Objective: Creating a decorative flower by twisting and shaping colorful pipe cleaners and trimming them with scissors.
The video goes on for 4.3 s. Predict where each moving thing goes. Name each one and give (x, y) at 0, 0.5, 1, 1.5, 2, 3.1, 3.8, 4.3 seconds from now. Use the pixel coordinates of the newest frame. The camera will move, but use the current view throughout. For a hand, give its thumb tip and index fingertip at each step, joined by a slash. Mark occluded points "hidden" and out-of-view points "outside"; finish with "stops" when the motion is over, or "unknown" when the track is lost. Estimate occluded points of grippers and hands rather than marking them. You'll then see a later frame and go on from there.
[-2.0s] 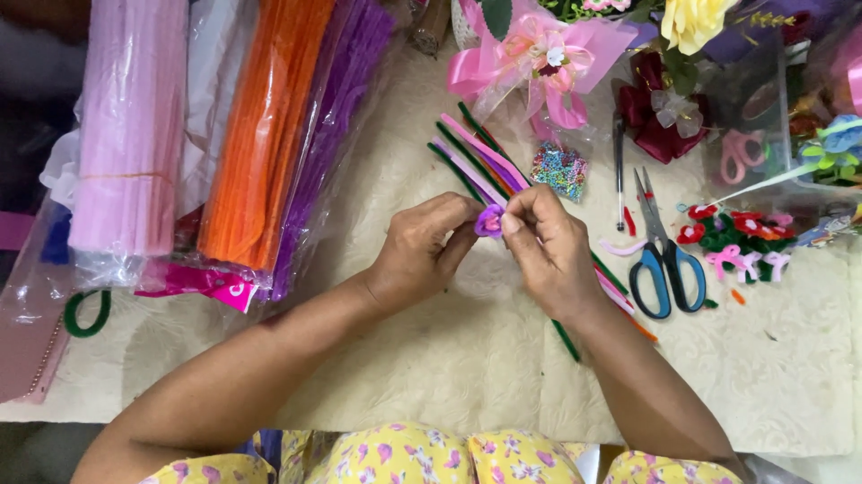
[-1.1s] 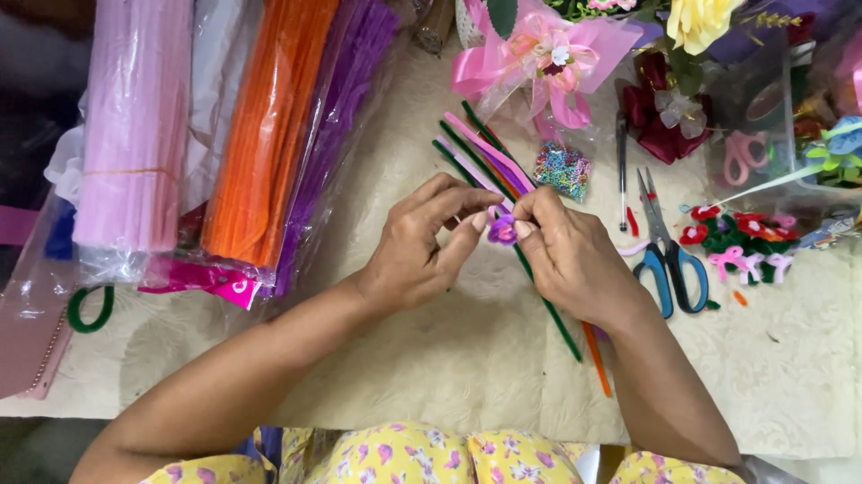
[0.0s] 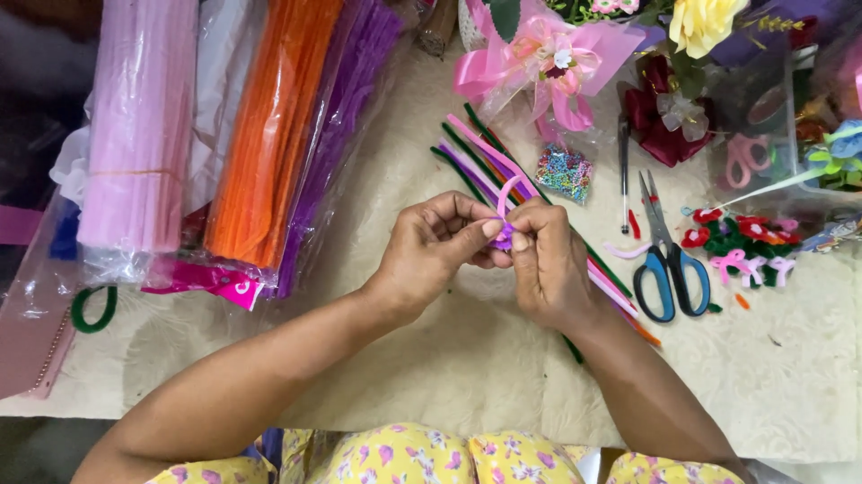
purple and pink pipe cleaner flower: (502, 235) (499, 226) (492, 215) (488, 216) (497, 209) (484, 207) (497, 234) (495, 260)
left hand: (497, 223)/(499, 220) (493, 218)/(494, 210) (485, 211)/(487, 201) (485, 206)/(487, 213) (492, 214)/(491, 202) (490, 212)/(492, 195) (512, 247)/(507, 221) (504, 271)/(508, 245)
right hand: (519, 232)/(514, 230) (516, 222)/(508, 217) (511, 224)/(509, 215) (495, 223)/(492, 216) (503, 218)/(500, 213) (493, 217)/(484, 215) (520, 231)/(512, 235) (515, 266)/(510, 264)

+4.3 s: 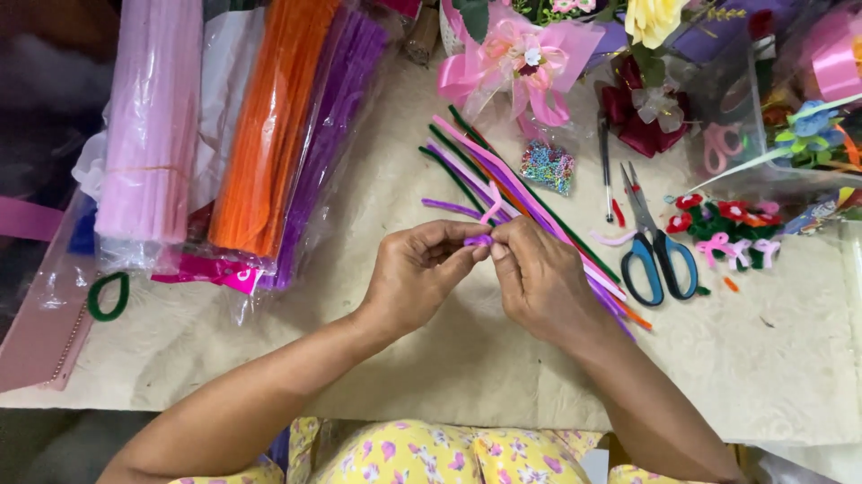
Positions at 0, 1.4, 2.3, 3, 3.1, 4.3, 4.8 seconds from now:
left hand: (487, 251)/(490, 227) (466, 238)/(470, 239) (464, 231)/(469, 229) (464, 241)/(471, 230) (464, 242)/(473, 232) (476, 236)/(479, 213) (470, 235)/(473, 224)
right hand: (497, 246)/(492, 245) (490, 244)/(487, 243) (481, 237)/(476, 229) (480, 234)/(482, 234) (485, 234)/(485, 240) (480, 230)/(478, 233) (475, 238)/(475, 242)

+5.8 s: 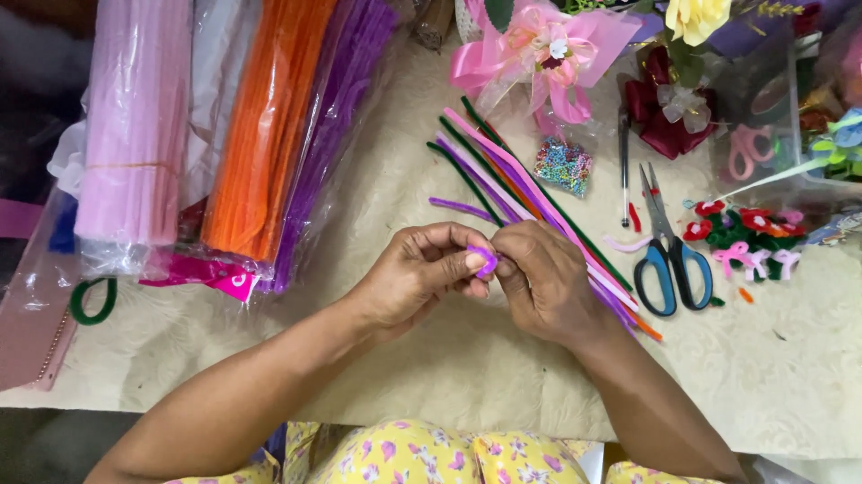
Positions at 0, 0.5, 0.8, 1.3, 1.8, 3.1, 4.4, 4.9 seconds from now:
purple and pink pipe cleaner flower: (482, 261) (485, 274) (491, 267) (488, 277) (500, 279) (488, 262) (458, 225) (466, 232)
left hand: (485, 256)/(492, 246) (487, 270)/(493, 261) (487, 262)/(498, 250) (486, 271)/(495, 261) (488, 265)/(507, 259) (495, 270)/(500, 243) (468, 235)/(461, 239) (475, 241)/(468, 238)
right hand: (499, 261)/(486, 253) (504, 262)/(498, 279) (503, 260)/(493, 271) (496, 267)/(490, 282) (505, 274)/(504, 282) (491, 262)/(493, 266) unknown

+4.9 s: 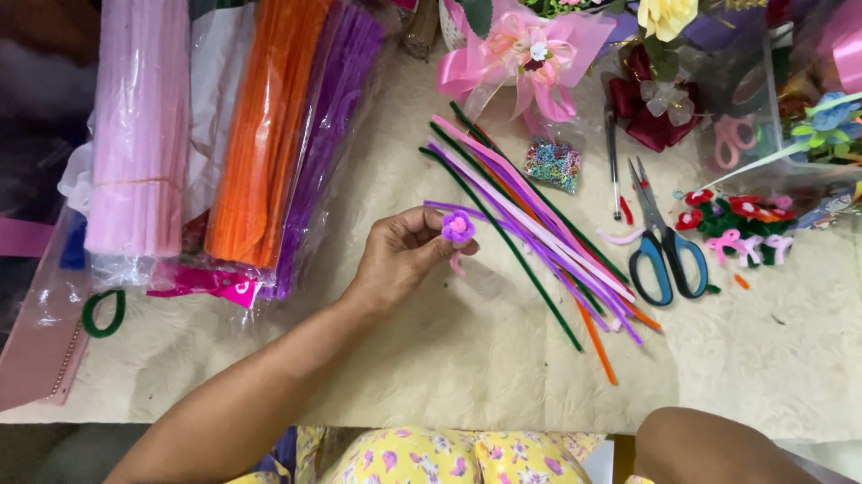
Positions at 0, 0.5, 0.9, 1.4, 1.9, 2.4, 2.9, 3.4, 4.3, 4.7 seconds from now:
purple and pink pipe cleaner flower: (458, 229) (457, 227) (467, 243) (458, 232) (444, 216) (439, 206) (421, 190) (425, 196) (464, 231) (463, 226)
dark green pipe cleaner: (541, 196) (541, 196) (541, 196) (541, 196) (541, 196) (526, 188) (568, 185) (566, 249) (516, 251) (492, 231)
left hand: (467, 237)/(461, 235) (467, 236)/(462, 232) (475, 249)/(467, 242) (469, 240)/(474, 243) (455, 220)/(459, 227) (453, 212)/(454, 220) (432, 206)/(439, 195) (432, 208)/(436, 204) (467, 244)/(467, 234) (466, 242)/(468, 231)

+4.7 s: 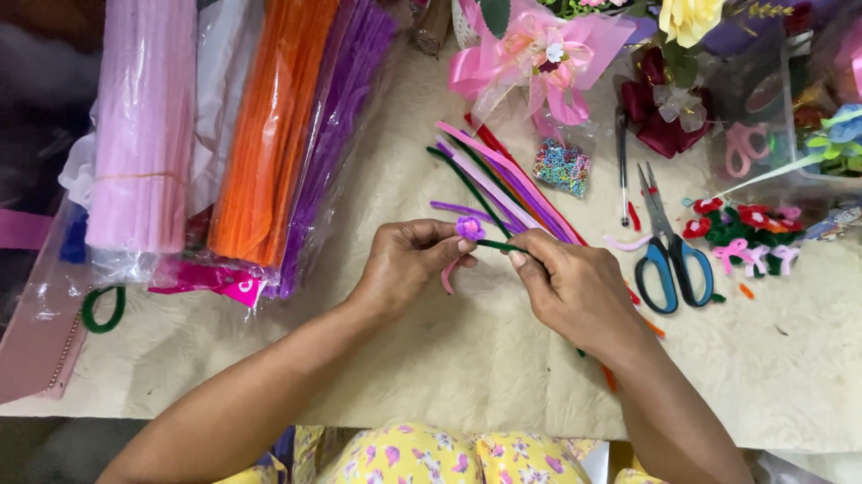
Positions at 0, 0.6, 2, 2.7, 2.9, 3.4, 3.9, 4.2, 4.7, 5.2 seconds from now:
purple and pink pipe cleaner flower: (470, 230) (474, 234) (475, 221) (513, 293) (502, 260) (483, 226) (515, 287) (486, 233) (485, 229) (485, 225)
dark green pipe cleaner: (516, 250) (514, 262) (559, 248) (580, 250) (581, 257) (584, 271) (508, 265) (588, 258) (602, 272) (583, 268)
left hand: (473, 246)/(475, 234) (467, 246)/(469, 235) (462, 231)/(470, 242) (488, 284)/(492, 287) (488, 262)/(486, 275) (466, 229)/(472, 232) (491, 280)/(492, 283) (470, 238)/(477, 244) (473, 259)/(470, 261) (471, 234)/(475, 236)
right hand: (516, 256)/(503, 255) (511, 265)/(505, 263) (503, 233)/(498, 245) (512, 261)/(500, 268) (502, 241)/(492, 255) (491, 264)/(492, 275) (514, 249)/(509, 261) (486, 241)/(488, 261) (486, 279)/(492, 287) (485, 252)/(476, 260)

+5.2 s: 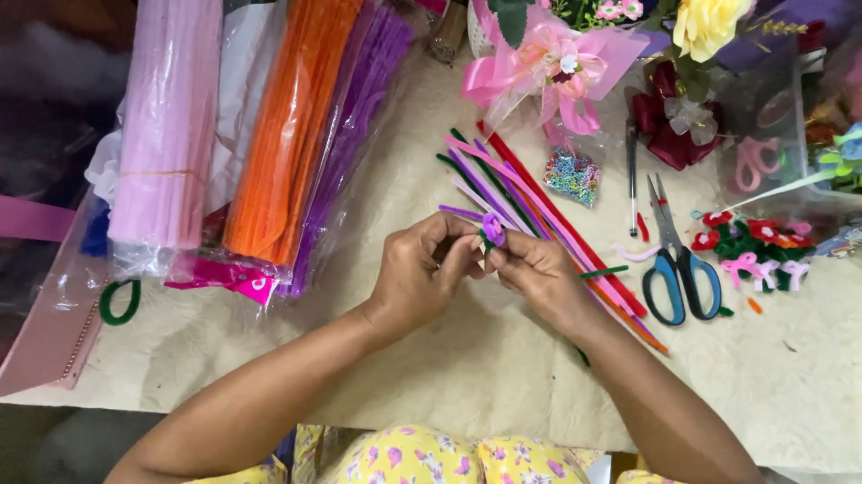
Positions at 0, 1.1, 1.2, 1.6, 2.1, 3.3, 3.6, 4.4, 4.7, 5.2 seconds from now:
purple and pink pipe cleaner flower: (493, 230) (514, 288) (515, 270) (497, 232) (484, 233) (473, 227) (475, 239) (481, 232) (478, 236) (485, 238)
dark green pipe cleaner: (590, 274) (498, 271) (501, 254) (488, 251) (497, 259) (484, 251) (487, 259) (490, 250) (484, 254) hidden
left hand: (480, 239)/(483, 240) (484, 275)/(481, 275) (490, 269)/(489, 274) (472, 243)/(484, 239) (481, 248)/(493, 246) (473, 241)/(477, 245) (478, 254)/(475, 247) (475, 246)/(484, 239) (482, 255)/(484, 246) (482, 248)/(494, 235)
right hand: (492, 257)/(484, 265) (513, 258)/(501, 263) (512, 244)/(502, 253) (497, 275)/(499, 288) (506, 274)/(524, 296) (493, 257)/(500, 285) (489, 262)/(499, 291) (496, 254)/(494, 283) (489, 257)/(487, 286) (488, 256)/(481, 283)

